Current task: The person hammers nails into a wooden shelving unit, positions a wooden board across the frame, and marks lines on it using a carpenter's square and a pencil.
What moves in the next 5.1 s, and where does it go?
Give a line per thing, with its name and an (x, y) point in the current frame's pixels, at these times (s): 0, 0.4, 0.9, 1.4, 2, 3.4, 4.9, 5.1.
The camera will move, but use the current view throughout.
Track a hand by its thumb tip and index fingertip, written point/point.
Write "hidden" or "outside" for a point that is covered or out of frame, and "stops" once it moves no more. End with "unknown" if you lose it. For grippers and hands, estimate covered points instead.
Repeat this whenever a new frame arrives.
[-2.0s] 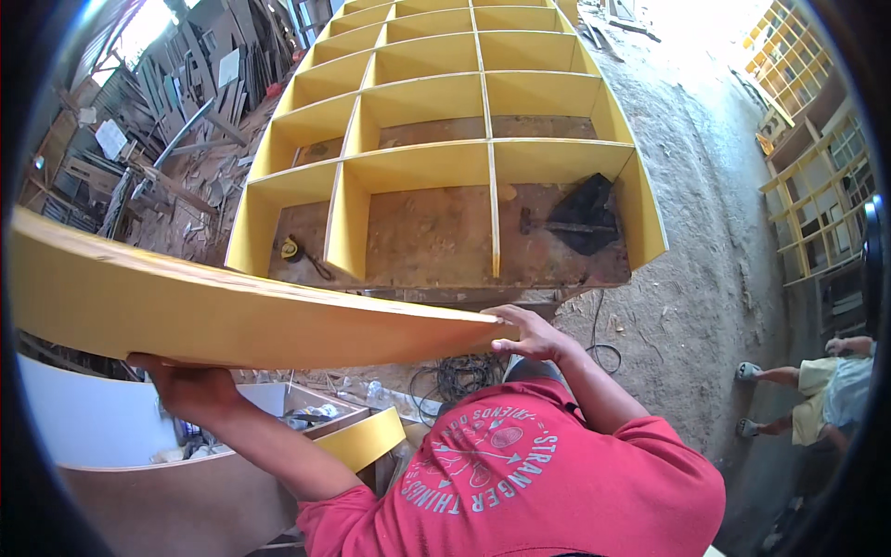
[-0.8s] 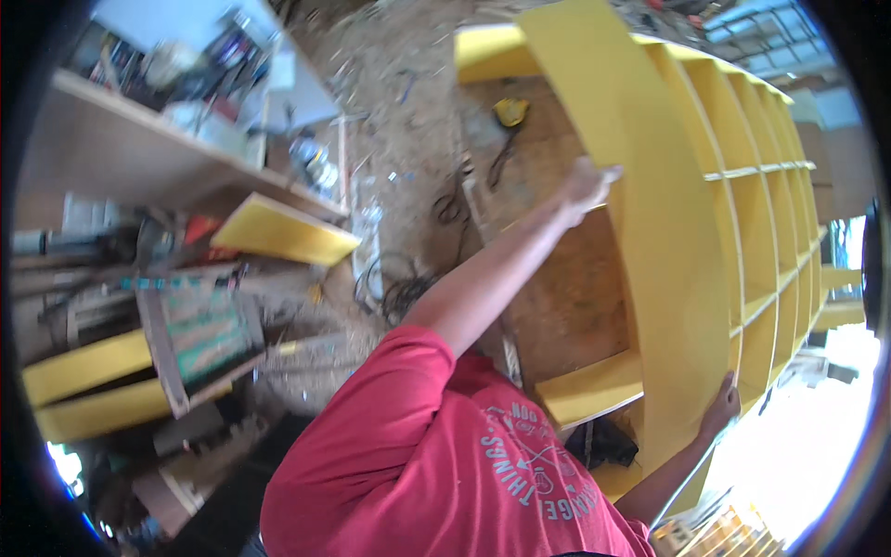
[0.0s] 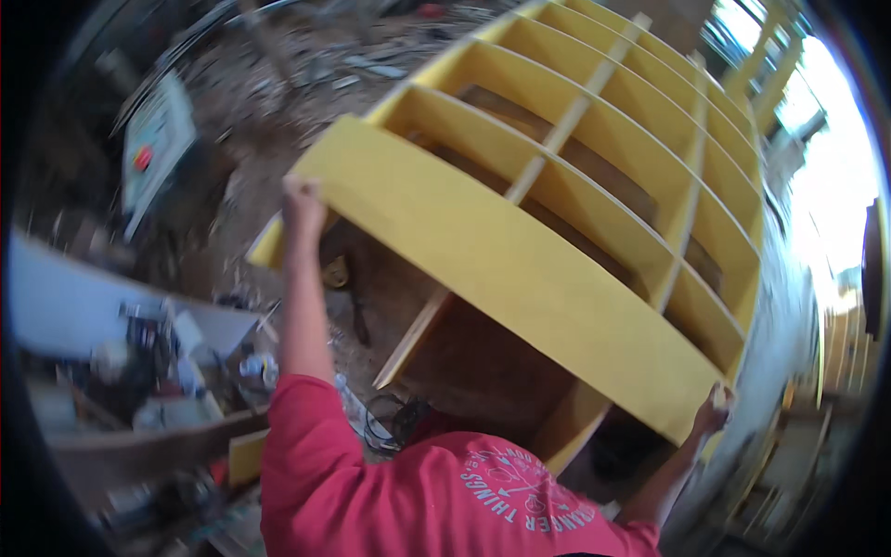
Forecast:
long yellow wooden board: (522, 272) (570, 309) (582, 319) (558, 298) (541, 278) (557, 235) (462, 209) (456, 209)
left hand: (312, 178)/(300, 179) (301, 156)/(294, 155) (300, 158)/(292, 159) (328, 172)/(322, 174) (330, 168)/(318, 166) (396, 330)/(387, 323) (177, 326)/(182, 327) (176, 324)/(179, 325)
right hand: (717, 380)/(722, 386) (712, 426)/(706, 439) (721, 431)/(714, 435) (718, 448)/(719, 444) (726, 439)/(726, 436) (747, 408)/(752, 412) (426, 214)/(449, 180) (421, 213)/(444, 179)

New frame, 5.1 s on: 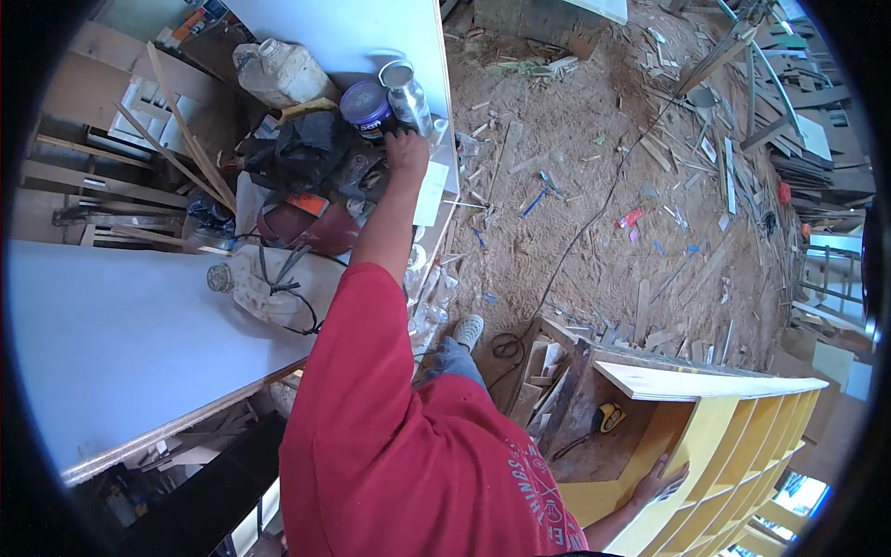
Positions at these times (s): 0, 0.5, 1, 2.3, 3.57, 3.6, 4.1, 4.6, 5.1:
long yellow wooden board: (671, 494) (664, 506) (659, 523) (635, 540) outside outside (638, 536) (660, 513) (667, 504)
carpenter's square with red handle: hidden hidden hidden hidden outside outside outside (644, 535) (678, 494)
left hand: (416, 142)/(414, 144) (420, 155)/(420, 152) (384, 120)/(385, 104) (504, 266)/(491, 248) outside outside/(607, 556) (677, 412)/(715, 384) (687, 415)/(722, 375) (686, 424)/(722, 387)
right hand: (667, 458)/(690, 463) (665, 457)/(688, 463) (655, 452)/(684, 463) (660, 448)/(686, 457) outside outside outside (631, 543)/(648, 542) (657, 500)/(680, 493)

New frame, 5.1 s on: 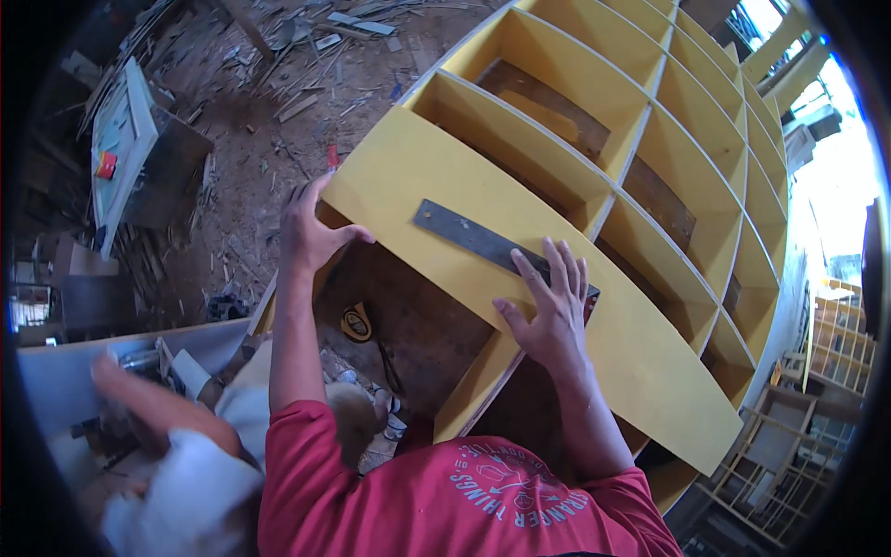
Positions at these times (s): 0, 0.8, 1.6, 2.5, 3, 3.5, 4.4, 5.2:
long yellow wooden board: (522, 285) (556, 288) (650, 377) (654, 385) (652, 372) (658, 374) (646, 357) (601, 320)
carpenter's square with red handle: (518, 258) (479, 235) (600, 315) (699, 391) (699, 388) (698, 385) (696, 385) (656, 330)
left hand: (373, 235)/(332, 173) (347, 215)/(327, 181) (337, 204)/(317, 163) (563, 365)/(600, 350) (567, 364)/(603, 345) (634, 301)/(651, 257) (603, 281)/(603, 260) (337, 199)/(337, 162)
right hand: (500, 303)/(516, 254) (457, 295)/(468, 225) (558, 380)/(593, 343) (654, 430)/(690, 413) unknown

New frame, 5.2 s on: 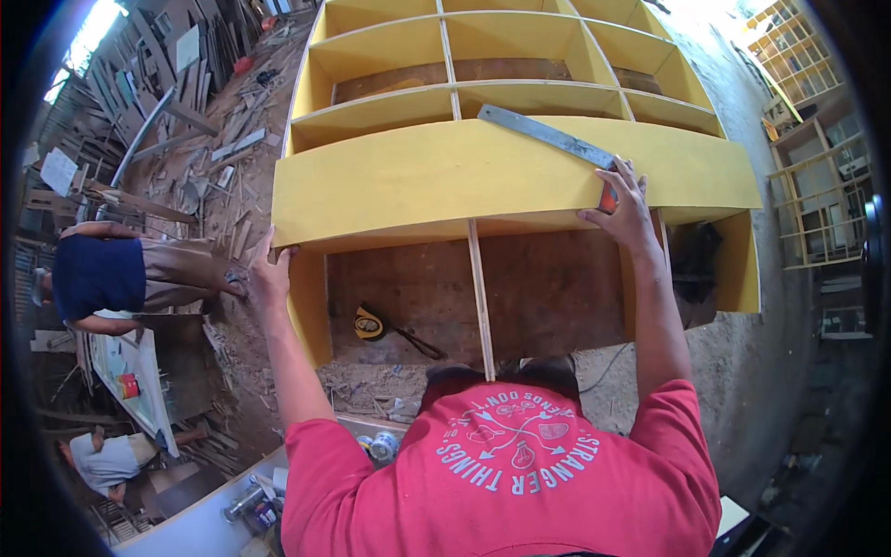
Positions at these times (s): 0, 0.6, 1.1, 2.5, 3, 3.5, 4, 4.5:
long yellow wooden board: (515, 170) (493, 169) (497, 170) (567, 172) (527, 175) (475, 167) (467, 167) (453, 169)
carpenter's square with red handle: (574, 145) (567, 146) (570, 148) (565, 153) (570, 153) (553, 151) (435, 166) (443, 173)
left hand: (289, 249)/(271, 225) (293, 247)/(278, 227) (290, 249)/(278, 231) (272, 242)/(267, 231) (282, 240)/(277, 231) (287, 246)/(261, 229) (283, 241)/(276, 231) (267, 239)/(266, 232)
right hand: (582, 216)/(601, 173) (578, 215)/(595, 174) (581, 216)/(596, 176) (563, 217)/(586, 180) (573, 218)/(594, 178) (598, 196)/(596, 174) (503, 191)/(495, 173) (485, 176)/(499, 169)

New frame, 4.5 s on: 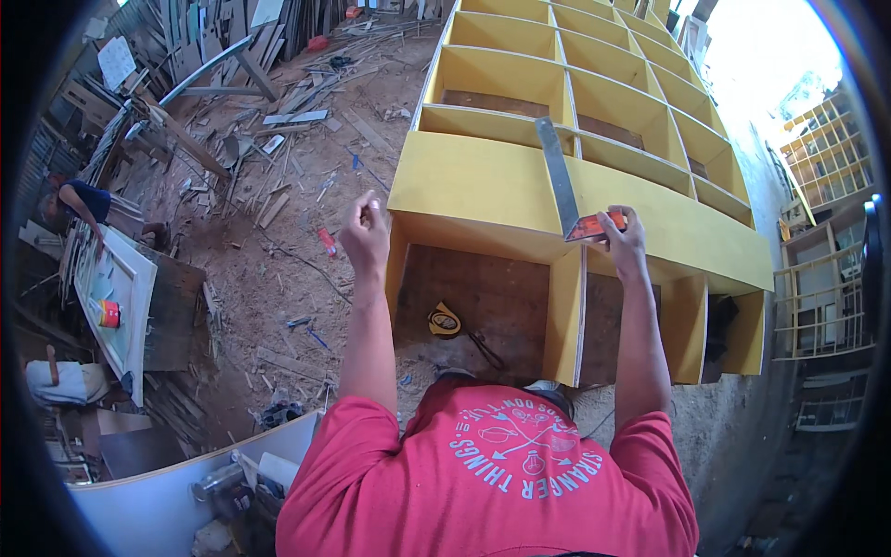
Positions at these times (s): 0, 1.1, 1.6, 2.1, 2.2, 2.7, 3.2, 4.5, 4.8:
long yellow wooden board: (585, 198) (583, 199) (564, 195) (553, 189) (552, 189) (552, 190) (557, 191) (616, 208) (596, 210)
green pencil: hidden (512, 283) (412, 238) (411, 236) (411, 236) (411, 234) (411, 233) hidden (632, 242)
left hand: (380, 201)/(377, 193) (376, 204)/(377, 200) (398, 194)/(397, 188) (399, 195)/(401, 189) (400, 196)/(402, 189) (399, 197)/(403, 192) (398, 195)/(402, 189) (386, 187)/(385, 175) (386, 191)/(387, 177)
right hand: (602, 212)/(608, 210) (501, 275)/(508, 273) (406, 236)/(408, 230) (405, 232)/(405, 223) (406, 231)/(405, 223) (405, 233)/(405, 224) (406, 232)/(407, 225) (612, 252)/(625, 190) (605, 271)/(627, 220)

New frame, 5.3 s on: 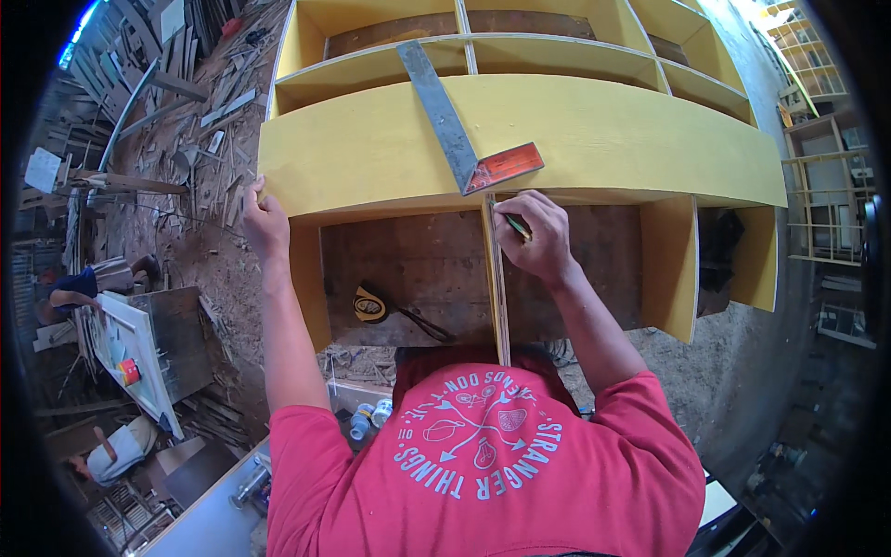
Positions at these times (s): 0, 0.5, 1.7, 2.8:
long yellow wooden board: (522, 131) (520, 130) (528, 129) (540, 129)

